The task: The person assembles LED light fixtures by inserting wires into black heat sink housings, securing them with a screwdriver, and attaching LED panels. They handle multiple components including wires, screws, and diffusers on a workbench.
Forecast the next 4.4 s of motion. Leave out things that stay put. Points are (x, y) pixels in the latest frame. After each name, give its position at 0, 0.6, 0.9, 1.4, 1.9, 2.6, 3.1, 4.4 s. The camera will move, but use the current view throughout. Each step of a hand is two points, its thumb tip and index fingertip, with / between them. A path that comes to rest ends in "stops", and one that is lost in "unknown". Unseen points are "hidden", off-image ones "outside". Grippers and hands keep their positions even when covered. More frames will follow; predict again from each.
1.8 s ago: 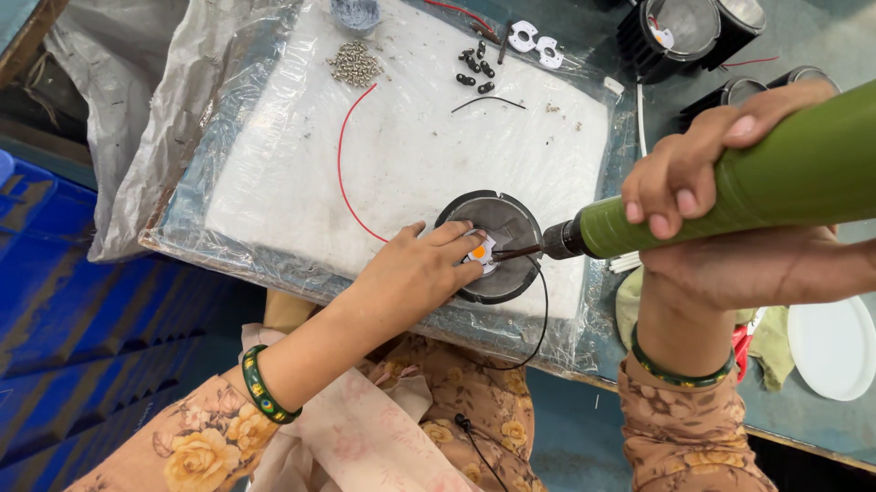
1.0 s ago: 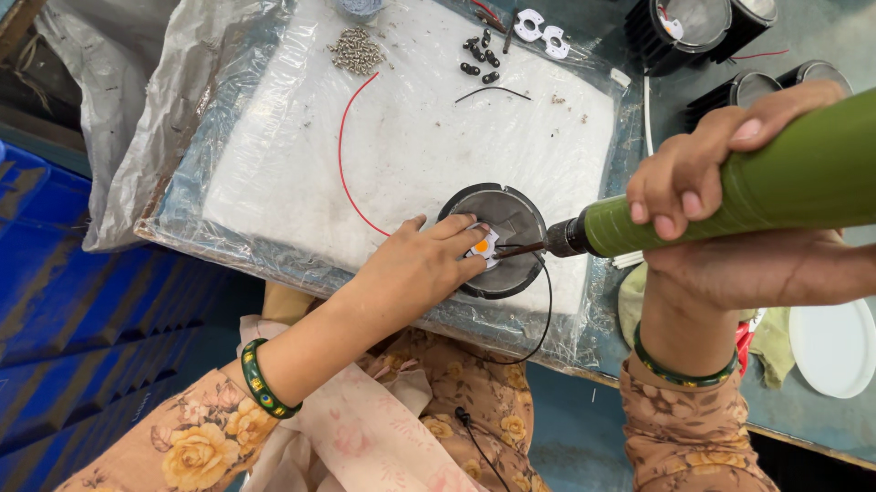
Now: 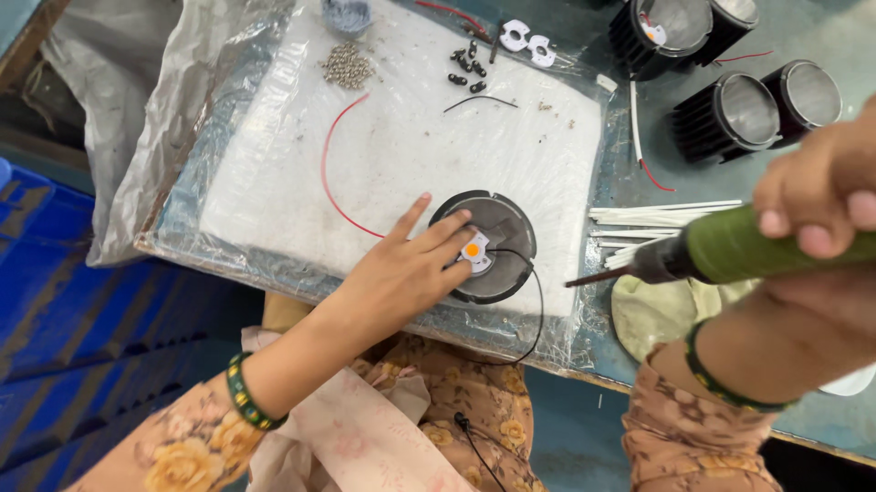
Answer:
green electric screwdriver: (760, 239) (754, 247) (739, 244) (743, 241) (742, 242) (732, 244) stops
left hand: (443, 276)/(461, 261) (424, 271)/(439, 256) (424, 272)/(439, 255) (425, 271)/(440, 257) (430, 272)/(445, 252) (439, 309)/(493, 207) stops
right hand: outside/(815, 198) outside/(782, 224) (860, 301)/(761, 220) (859, 301)/(761, 222) (863, 303)/(761, 224) (856, 299)/(753, 226) (860, 298)/(753, 228) (873, 308)/(746, 227)

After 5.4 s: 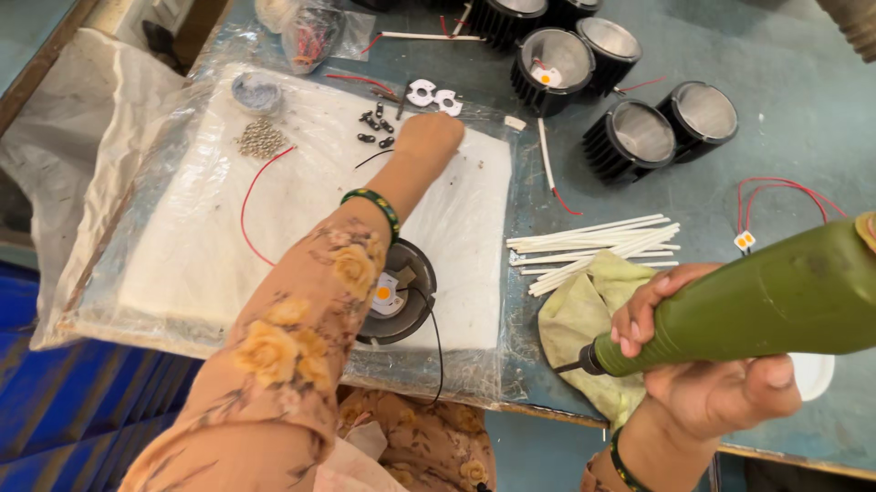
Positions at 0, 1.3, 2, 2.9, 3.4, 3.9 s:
green electric screwdriver: (739, 307) (657, 302) (532, 189) (484, 163) (479, 205) (490, 189)
left hand: (449, 144)/(448, 139) (364, 276)/(361, 272) (415, 353)/(385, 261) (417, 352)/(373, 254) (427, 354)/(358, 263) (426, 350)/(365, 266)
right hand: (796, 369)/(668, 294) (759, 365)/(630, 290) (678, 245)/(517, 184) (565, 213)/(482, 156) (570, 235)/(479, 176) (607, 200)/(467, 179)

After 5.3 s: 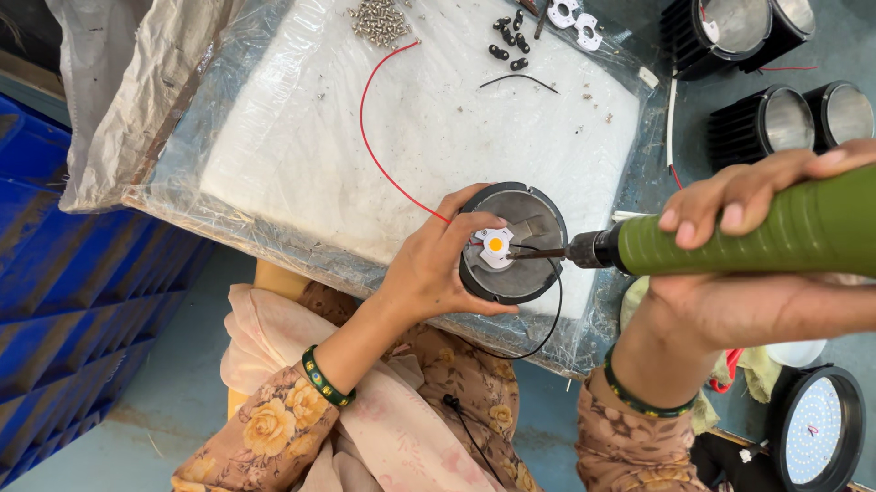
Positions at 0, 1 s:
green electric screwdriver: (753, 232) (713, 314)
right hand: outside/(788, 204) (727, 302)/(765, 289)

